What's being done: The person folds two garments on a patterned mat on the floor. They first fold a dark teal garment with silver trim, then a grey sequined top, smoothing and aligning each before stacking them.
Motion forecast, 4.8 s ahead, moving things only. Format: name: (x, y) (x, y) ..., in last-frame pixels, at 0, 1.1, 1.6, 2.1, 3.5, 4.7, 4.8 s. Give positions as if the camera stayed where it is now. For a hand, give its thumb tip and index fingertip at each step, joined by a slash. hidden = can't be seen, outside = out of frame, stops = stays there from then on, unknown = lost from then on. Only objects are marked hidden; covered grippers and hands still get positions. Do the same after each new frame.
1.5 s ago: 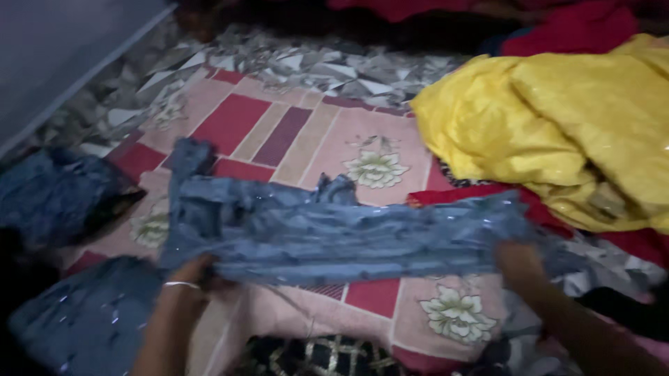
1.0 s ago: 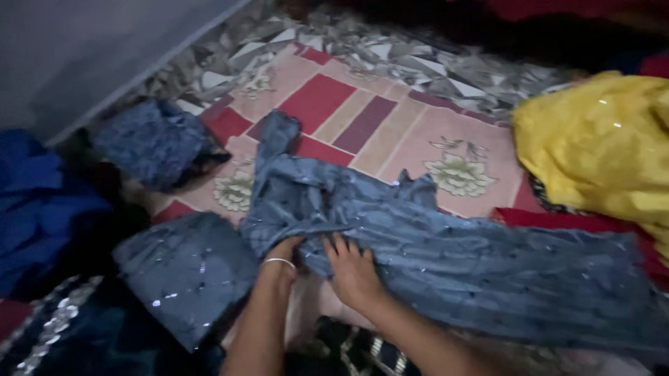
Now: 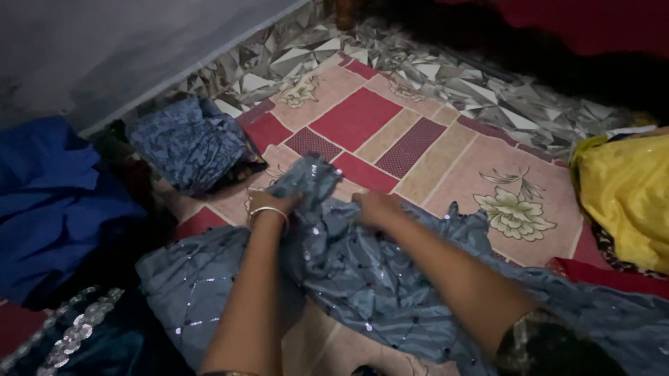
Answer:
grey-blue sequined top: (429, 292) (371, 266) (366, 268) (360, 269) (400, 263) (414, 283) (413, 283)
left hand: (299, 196)/(270, 198) (250, 190)/(243, 189) (309, 235)/(291, 230) (280, 231)/(245, 223) (423, 329)/(430, 280) (589, 336)/(573, 283) (588, 339)/(569, 279)
right hand: (352, 223)/(355, 198) (324, 202)/(336, 183) (305, 196)/(313, 185) (326, 195)/(337, 183) (492, 319)/(481, 282) outside/(664, 364) outside/(667, 365)

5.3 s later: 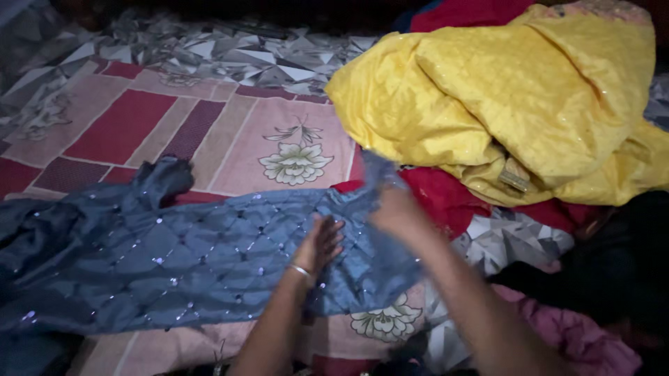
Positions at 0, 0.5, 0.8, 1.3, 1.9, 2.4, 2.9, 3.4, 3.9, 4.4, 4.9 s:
grey-blue sequined top: (193, 259) (165, 260) (170, 265) (179, 268) (247, 264) (218, 266) (199, 272) (204, 270) (208, 269) (208, 271) (213, 270)
left hand: (315, 220)/(335, 224) (302, 267)/(267, 232) (300, 270)/(270, 239) (294, 270)/(287, 240) (383, 259)/(360, 233) (279, 243)/(312, 241) (285, 268)/(258, 236) (301, 266)/(264, 235) (303, 266)/(265, 238) (290, 258)/(259, 235) (329, 313)/(332, 263)
right hand: (366, 214)/(386, 188) (312, 246)/(309, 226) (309, 221)/(306, 201) (347, 202)/(368, 198) (414, 226)/(410, 229) (310, 244)/(324, 238) (327, 217)/(327, 202) (284, 206)/(281, 187) (258, 191)/(257, 190) (322, 190)/(322, 177) (351, 200)/(348, 192)

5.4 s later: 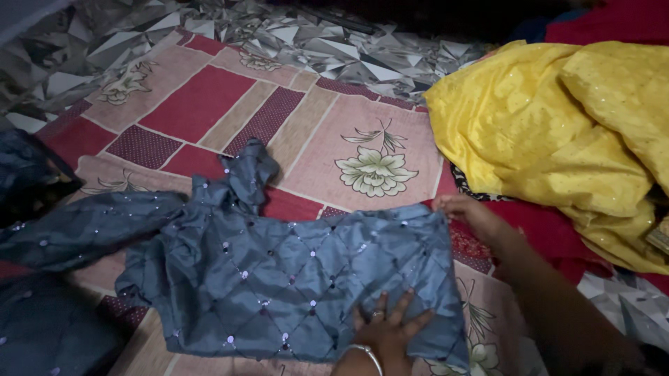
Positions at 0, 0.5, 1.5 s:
left hand: (413, 364)/(429, 315) (384, 316)/(396, 268) (346, 269)/(338, 252)
right hand: (442, 208)/(435, 212) (443, 227)/(441, 222) (436, 206)/(438, 219)

